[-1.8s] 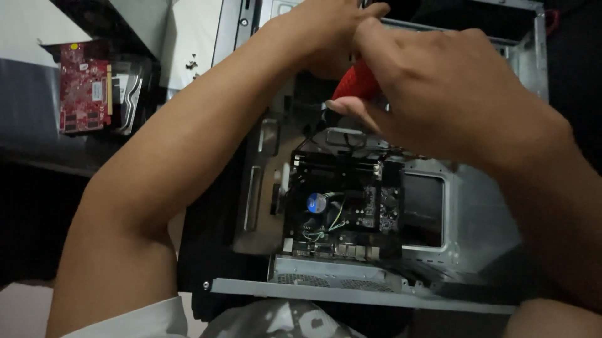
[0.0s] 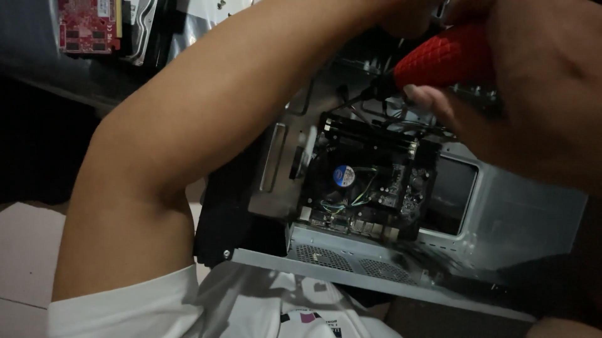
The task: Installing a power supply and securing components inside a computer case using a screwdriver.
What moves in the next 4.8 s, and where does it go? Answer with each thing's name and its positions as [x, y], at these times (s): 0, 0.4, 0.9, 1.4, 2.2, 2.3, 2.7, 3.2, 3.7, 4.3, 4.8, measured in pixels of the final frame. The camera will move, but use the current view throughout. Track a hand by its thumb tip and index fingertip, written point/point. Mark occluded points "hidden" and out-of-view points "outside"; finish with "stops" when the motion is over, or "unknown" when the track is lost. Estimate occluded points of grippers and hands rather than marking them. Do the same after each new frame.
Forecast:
red-handled screwdriver: [421, 66] [428, 72] [438, 53] [416, 76] [416, 54] [413, 51] [410, 39] [402, 51] [405, 49] [404, 54] [401, 58]
right hand: [420, 100]/[446, 3] [440, 94]/[472, 6] [459, 76]/outside [448, 96]/outside [441, 70]/outside [434, 70]/outside [424, 55]/outside [418, 34]/outside [421, 36]/outside [433, 23]/outside [416, 38]/outside

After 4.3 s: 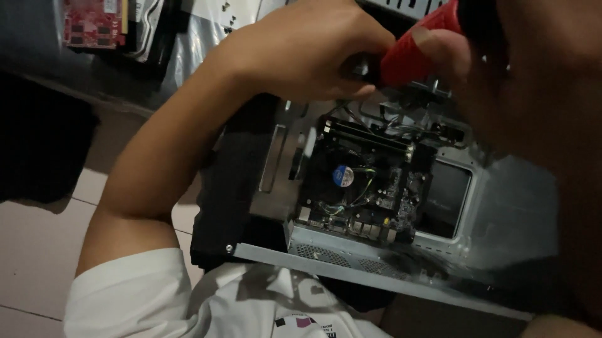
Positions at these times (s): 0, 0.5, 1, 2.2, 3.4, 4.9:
right hand: [430, 31]/outside [415, 44]/outside [440, 55]/[446, 6] [435, 58]/[444, 19] [426, 63]/[446, 14] [404, 64]/[442, 17]

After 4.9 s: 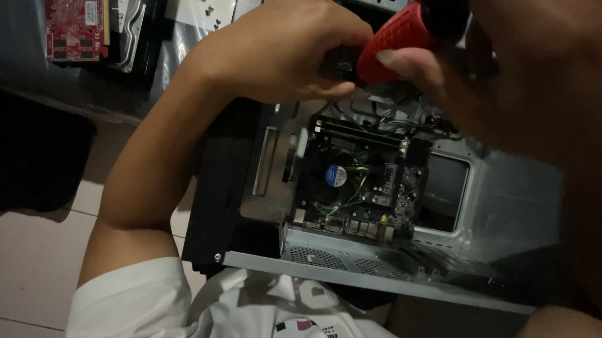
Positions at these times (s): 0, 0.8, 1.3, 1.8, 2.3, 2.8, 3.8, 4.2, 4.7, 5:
red-handled screwdriver: [378, 54] [383, 55] [384, 56] [387, 57] [386, 64] [381, 80] [383, 62] [386, 59] [385, 56] [382, 56]
left hand: [344, 90]/[356, 72] [350, 87]/[362, 66] [349, 91]/[364, 67] [354, 95]/[364, 67] [353, 99]/[361, 65] [346, 98]/[356, 70] [350, 98]/[356, 81] [350, 111]/[355, 84] [348, 115]/[350, 74] [344, 108]/[355, 84]
right hand: [387, 51]/outside [394, 66]/[424, 12] unknown

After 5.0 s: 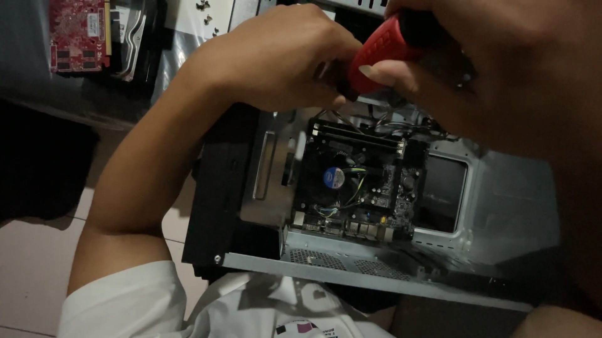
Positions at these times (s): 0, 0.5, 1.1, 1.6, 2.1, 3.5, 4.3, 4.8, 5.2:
red-handled screwdriver: [371, 58] [373, 55] [378, 47] [369, 46] [365, 42] [373, 51] [368, 49] [376, 36] [377, 48]
left hand: [337, 110]/[346, 86] [337, 107]/[341, 79] [337, 103]/[342, 79] [334, 101]/[346, 70] [336, 105]/[335, 79] [338, 97]/[345, 73] [334, 100]/[341, 76] stops
right hand: [391, 71]/[392, 9] [378, 65]/[406, 22] [373, 62]/outside [366, 58]/outside [366, 49]/outside [381, 53]/outside [367, 60]/[392, 10] [369, 46]/outside [368, 70]/[397, 11]

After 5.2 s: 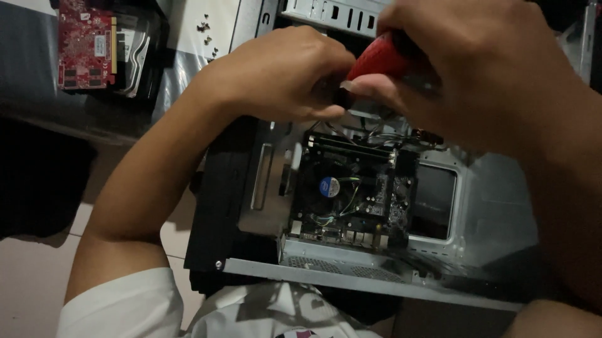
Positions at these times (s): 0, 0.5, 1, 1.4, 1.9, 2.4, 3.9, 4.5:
left hand: [330, 110]/[334, 92] [330, 115]/[333, 93] [333, 113]/[335, 94] [328, 112]/[339, 91] [336, 122]/[339, 97] [330, 121]/[336, 95] stops
right hand: [360, 86]/[386, 34] [364, 85]/[382, 39] [354, 68]/[406, 35] [367, 77]/[385, 18] [357, 92]/[375, 43] [356, 90]/[385, 43] [358, 94]/[376, 40] [359, 95]/[383, 44]

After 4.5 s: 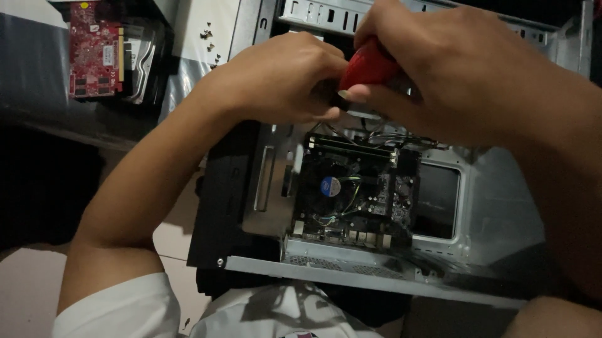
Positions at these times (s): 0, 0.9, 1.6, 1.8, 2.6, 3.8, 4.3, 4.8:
red-handled screwdriver: [359, 73] [358, 73] [361, 77] [362, 74] [359, 78] [365, 71] [370, 59] [371, 59]
right hand: [356, 95]/[378, 44] [353, 97]/[368, 44] [351, 103]/[382, 55] [353, 101]/[381, 50] [372, 107]/[364, 37] [363, 100]/[394, 31] [347, 73]/[410, 31] [354, 81]/[395, 26]

